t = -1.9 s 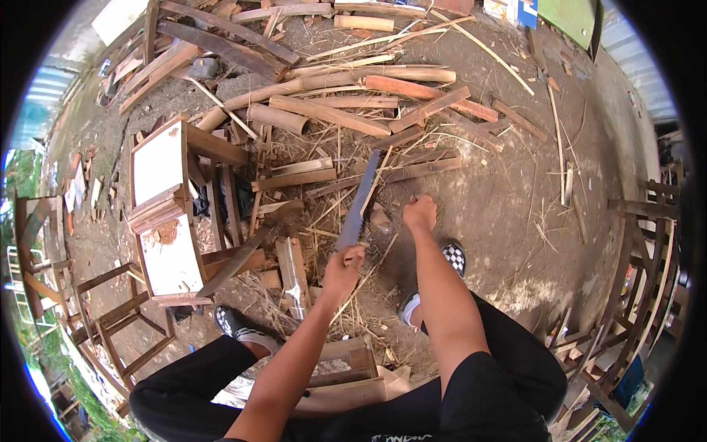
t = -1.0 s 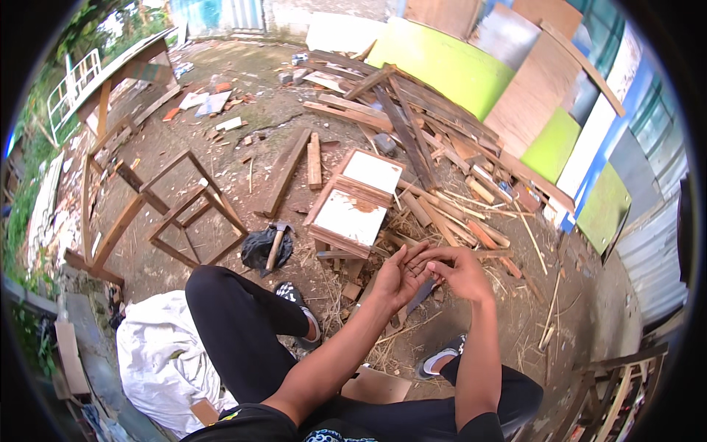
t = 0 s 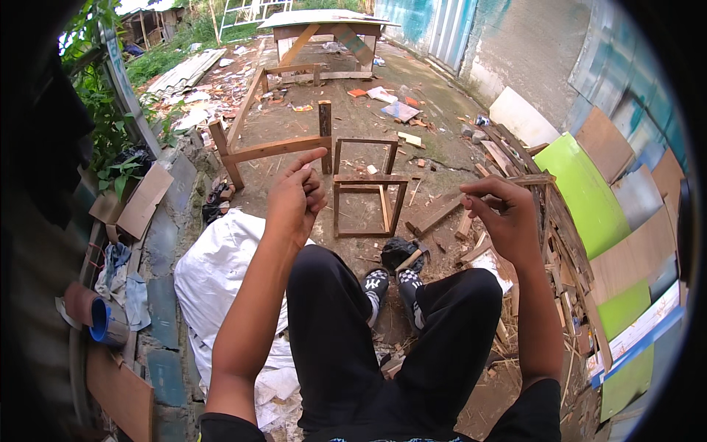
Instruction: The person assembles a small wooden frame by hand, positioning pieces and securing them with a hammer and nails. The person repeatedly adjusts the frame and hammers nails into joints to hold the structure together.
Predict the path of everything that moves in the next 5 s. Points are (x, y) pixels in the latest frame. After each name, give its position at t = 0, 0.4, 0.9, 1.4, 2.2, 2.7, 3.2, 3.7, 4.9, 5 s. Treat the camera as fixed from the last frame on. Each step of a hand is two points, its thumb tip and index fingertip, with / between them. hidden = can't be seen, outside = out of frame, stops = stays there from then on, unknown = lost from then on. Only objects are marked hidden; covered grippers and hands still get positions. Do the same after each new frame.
claw hammer with wooden handle: (412, 259) (412, 259) (412, 259) (412, 259) (412, 259) (412, 259) (412, 259) (413, 256) (447, 212) (448, 192)
left hand: (309, 164)/(324, 153) (343, 155)/(348, 163) (400, 171)/(400, 172) (403, 178)/(404, 175) (402, 180)/(402, 177) (402, 181)/(402, 179) stops
right hand: (468, 204)/(462, 188) (437, 168)/(435, 160) (413, 179)/(413, 176) (409, 180)/(409, 175) (409, 179)/(409, 177) (409, 181)/(409, 179) (411, 183)/(408, 177) (421, 238)/(420, 244) (449, 212)/(449, 211) (450, 196)/(455, 189)

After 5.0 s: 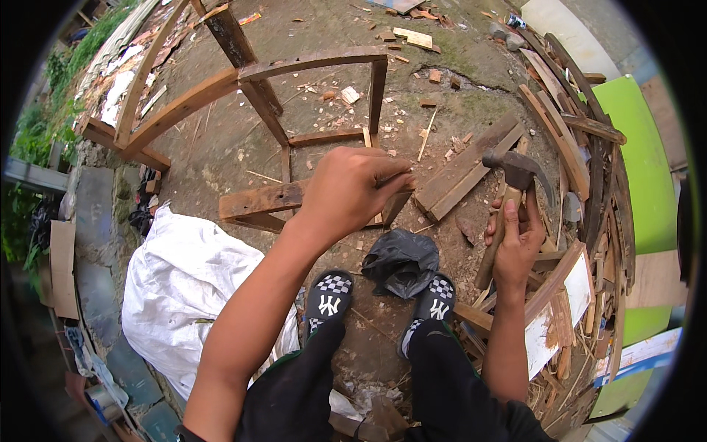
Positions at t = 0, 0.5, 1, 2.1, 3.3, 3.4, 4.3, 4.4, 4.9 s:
claw hammer with wooden handle: (510, 199) (480, 177) (492, 166) (492, 169) (486, 167) (475, 178) (491, 172) stops
left hand: (406, 180)/(403, 169) (406, 183)/(400, 174) (408, 183)/(402, 174) (411, 195)/(404, 169) (407, 197)/(402, 174) stops
right hand: (510, 200)/(519, 178) (474, 200)/(472, 169) (484, 193)/(486, 154) (488, 192)/(489, 163) (483, 193)/(481, 165) (478, 196)/(474, 167) (492, 183)/(493, 145) (494, 181)/(497, 143) (494, 182)/(495, 151)

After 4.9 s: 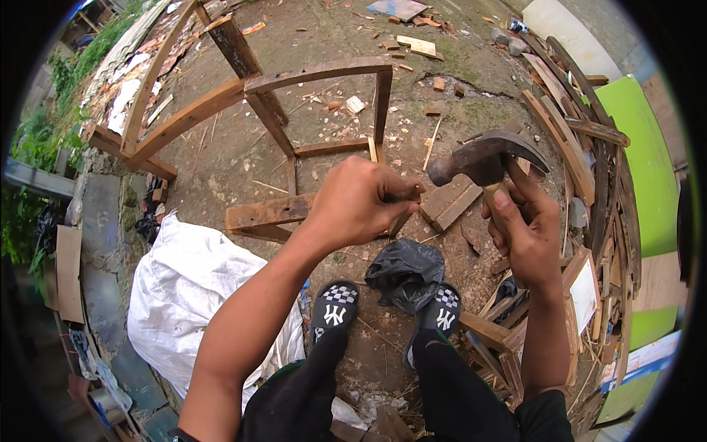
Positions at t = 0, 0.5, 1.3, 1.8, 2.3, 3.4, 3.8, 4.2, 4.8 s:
claw hammer with wooden handle: (494, 185) (480, 189) (476, 181) (480, 176) (492, 161) (494, 156) (492, 161) (494, 164) (459, 198)
left hand: (407, 210)/(410, 190) (407, 214)/(402, 174) (400, 214)/(386, 191) (401, 213)/(396, 181) (399, 212)/(392, 186) (399, 211)/(395, 183) (399, 209)/(394, 183) (396, 212)/(392, 185) (395, 215)/(386, 188)
right hand: (495, 192)/(496, 161) (485, 179)/(470, 164) (481, 164)/(465, 169) (483, 166)/(466, 158) (480, 182)/(482, 152) (494, 164)/(493, 125) (489, 174)/(491, 138) (488, 182)/(490, 152) (457, 222)/(457, 194)

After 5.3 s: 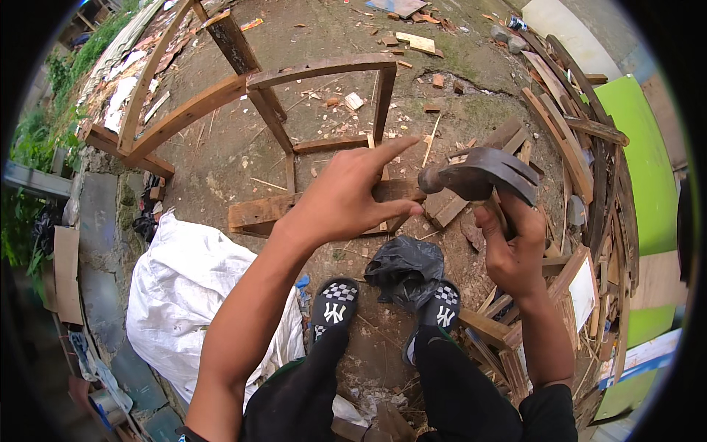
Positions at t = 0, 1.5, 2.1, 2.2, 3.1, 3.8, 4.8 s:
claw hammer with wooden handle: (488, 194) (340, 198) (347, 198) (346, 197) (335, 199) (374, 278) (313, 305)
left hand: (409, 202)/(416, 135) (277, 227)/(264, 198) (280, 225)/(266, 195) (280, 225)/(267, 195) (258, 214)/(261, 203) (255, 215)/(267, 207) (258, 243)/(268, 224)
right hand: (480, 211)/(483, 186) (318, 210)/(323, 190) (320, 205)/(329, 188) (320, 204)/(329, 188) (313, 210)/(321, 193) (366, 286)/(373, 277) (289, 225)/(255, 201)

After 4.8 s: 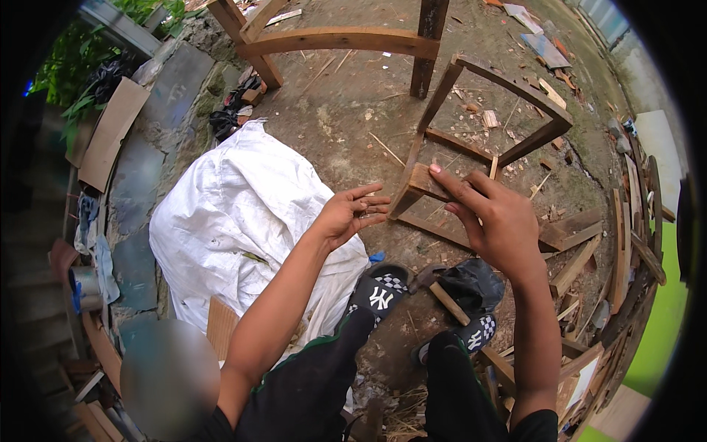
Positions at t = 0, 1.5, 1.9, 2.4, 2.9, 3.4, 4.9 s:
small metal nail: hidden (369, 160) (394, 156) (427, 163) (430, 168) stops
left hand: (368, 200)/(380, 186) (364, 157)/(374, 142) (400, 170)/(406, 154) (421, 169)/(419, 159) (423, 170)/(422, 163) (426, 174)/(424, 168) (424, 179)/(419, 158)

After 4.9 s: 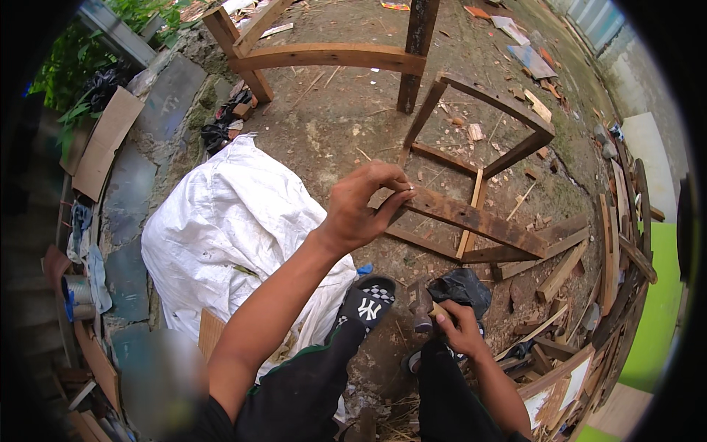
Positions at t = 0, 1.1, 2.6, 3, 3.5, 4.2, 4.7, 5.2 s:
claw hammer with wooden handle: (433, 309) (493, 176) (468, 200) (509, 189) (540, 204) (470, 202) (520, 197) (444, 202)
left hand: (407, 194)/(402, 175) (405, 196)/(391, 171) (402, 205)/(405, 179) (403, 215)/(407, 178) (400, 214)/(406, 179) (399, 212)/(403, 180) (402, 213)/(407, 179) (401, 218)/(407, 180)
right hand: (436, 318)/(437, 313) (487, 204)/(493, 173) (475, 225)/(479, 194) (502, 218)/(516, 178) (514, 226)/(535, 189) (470, 231)/(487, 188) (490, 228)/(513, 190) (470, 231)/(471, 192)

